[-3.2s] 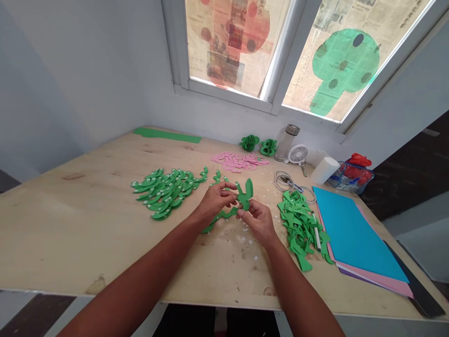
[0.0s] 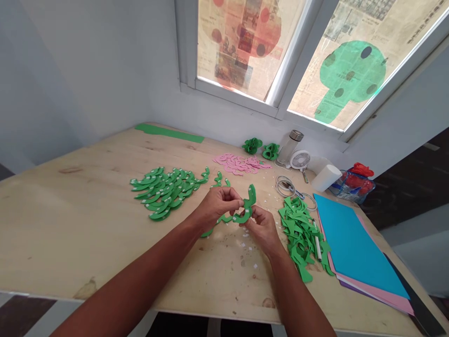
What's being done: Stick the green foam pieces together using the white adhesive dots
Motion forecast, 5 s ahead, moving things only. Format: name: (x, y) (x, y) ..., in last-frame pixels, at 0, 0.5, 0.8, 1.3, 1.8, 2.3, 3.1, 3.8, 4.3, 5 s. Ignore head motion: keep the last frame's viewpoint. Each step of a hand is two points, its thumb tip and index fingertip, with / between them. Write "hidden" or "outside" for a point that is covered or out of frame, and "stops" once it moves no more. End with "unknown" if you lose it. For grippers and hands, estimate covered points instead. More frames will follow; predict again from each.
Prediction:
left hand: (244, 204)/(240, 207) (245, 204)/(239, 206) (246, 204)/(242, 203) (245, 204)/(245, 200) (246, 203)/(245, 198) (246, 199)/(243, 195) (250, 205)/(250, 197) (250, 206)/(249, 199) (250, 206)/(248, 199) (252, 211)/(248, 205)
right hand: (240, 219)/(239, 220) (240, 219)/(239, 220) (241, 219)/(240, 219) (241, 217)/(240, 221) (240, 217)/(241, 219) (241, 218)/(240, 212) (250, 209)/(246, 212) (250, 210)/(246, 211) (249, 211)/(245, 212) (251, 208)/(250, 204)

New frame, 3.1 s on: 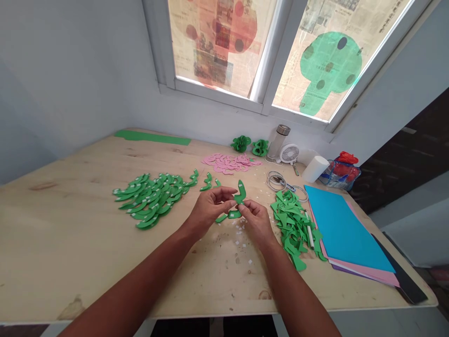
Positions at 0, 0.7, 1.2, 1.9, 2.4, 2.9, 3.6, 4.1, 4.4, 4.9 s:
green foam curved piece assembly: (239, 198) (239, 198) (239, 199) (239, 206) (240, 211) (242, 215) (244, 215) (242, 212) (237, 205) (239, 201)
left hand: (238, 202)/(238, 195) (238, 203)/(238, 197) (238, 204)/(237, 197) (241, 208)/(237, 202) (243, 213)/(240, 207) (243, 215)/(243, 209) (246, 218)/(244, 212) (243, 214)/(241, 207) (239, 206)/(236, 200) (240, 206)/(237, 198)
right hand: (239, 207)/(236, 210) (239, 208)/(236, 209) (238, 208)/(235, 210) (241, 205)/(240, 202) (245, 204)/(243, 206) (245, 203)/(243, 207) (247, 202)/(245, 208) (250, 200)/(245, 206) (239, 206)/(237, 212) (238, 207)/(237, 211)

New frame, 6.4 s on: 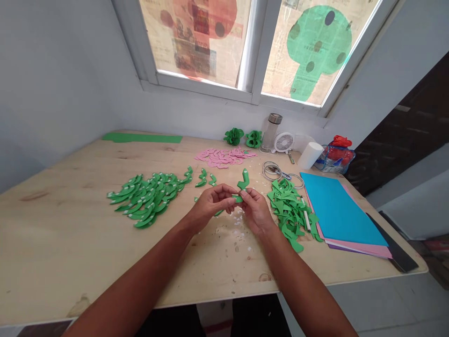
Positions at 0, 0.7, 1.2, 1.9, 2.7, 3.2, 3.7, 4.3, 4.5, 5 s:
green foam curved piece assembly: (243, 185) (242, 186) (242, 185) (233, 190) (227, 190) (227, 187) (224, 190) (227, 190) stops
left hand: (237, 200)/(238, 196) (234, 195)/(232, 198) (237, 202)/(236, 195) (230, 191)/(234, 191) (231, 192)/(227, 195) (232, 193)/(227, 195) (232, 192)/(229, 193) (232, 194)/(230, 193) stops
right hand: (241, 193)/(241, 194) (241, 193)/(242, 195) (240, 192)/(241, 195) (231, 198)/(230, 201) (230, 199)/(229, 202) (234, 200)/(233, 196) (236, 200)/(234, 199) (237, 200)/(235, 202) stops

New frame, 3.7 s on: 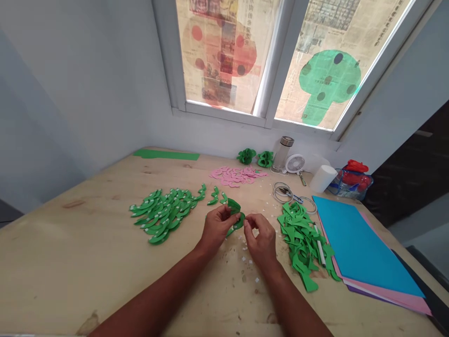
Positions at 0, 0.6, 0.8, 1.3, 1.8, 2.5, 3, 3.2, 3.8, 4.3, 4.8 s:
left hand: (244, 215)/(241, 215) (244, 217)/(242, 216) (244, 218)/(240, 215) (246, 219)/(242, 214) (250, 222)/(244, 216) (249, 222)/(244, 217) (249, 221)/(244, 217) (248, 221)/(243, 216) (245, 218)/(239, 214) (246, 220)/(241, 216) (238, 211)/(239, 211)

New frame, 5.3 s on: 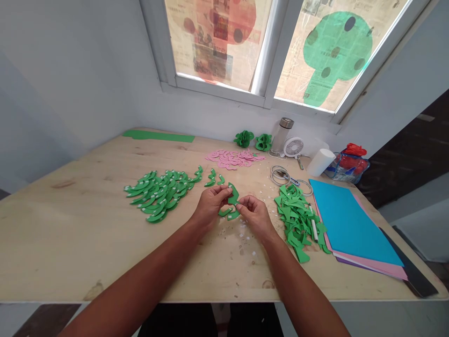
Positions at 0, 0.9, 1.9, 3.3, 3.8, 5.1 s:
green foam curved piece assembly: (234, 198) (246, 204) (243, 205) (252, 200) (240, 209) (238, 198)
left hand: (236, 190)/(232, 195) (246, 203)/(243, 204) (242, 201)/(238, 205) (203, 244)/(197, 234) (198, 251)/(196, 238) (238, 194)/(237, 199)
right hand: (236, 206)/(238, 207) (248, 197)/(248, 200) (246, 200)/(247, 200) (256, 194)/(254, 198) (243, 202)/(241, 204) (242, 192)/(242, 194)

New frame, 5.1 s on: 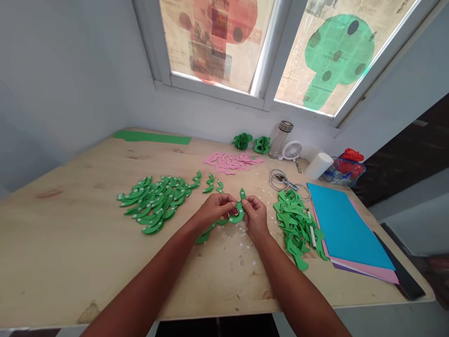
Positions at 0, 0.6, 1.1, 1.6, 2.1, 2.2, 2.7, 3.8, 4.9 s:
green foam curved piece assembly: (239, 208) (243, 203) (245, 202) (250, 202) (248, 203) (248, 202) (250, 201) (245, 196) (244, 191)
left hand: (240, 205)/(238, 210) (241, 216)/(240, 212) (244, 215)/(242, 212) (244, 213)/(241, 212) (242, 210)/(240, 214) (242, 210)/(239, 214) (244, 218)/(246, 209) (244, 211)/(243, 204) (237, 208)/(235, 209)
right hand: (243, 201)/(243, 203) (246, 197)/(245, 200) (249, 196)/(250, 198) (254, 197)/(255, 198) (253, 198)/(253, 198) (252, 198)/(253, 198) (253, 197)/(254, 199) (251, 198)/(248, 200) (240, 208)/(248, 192)

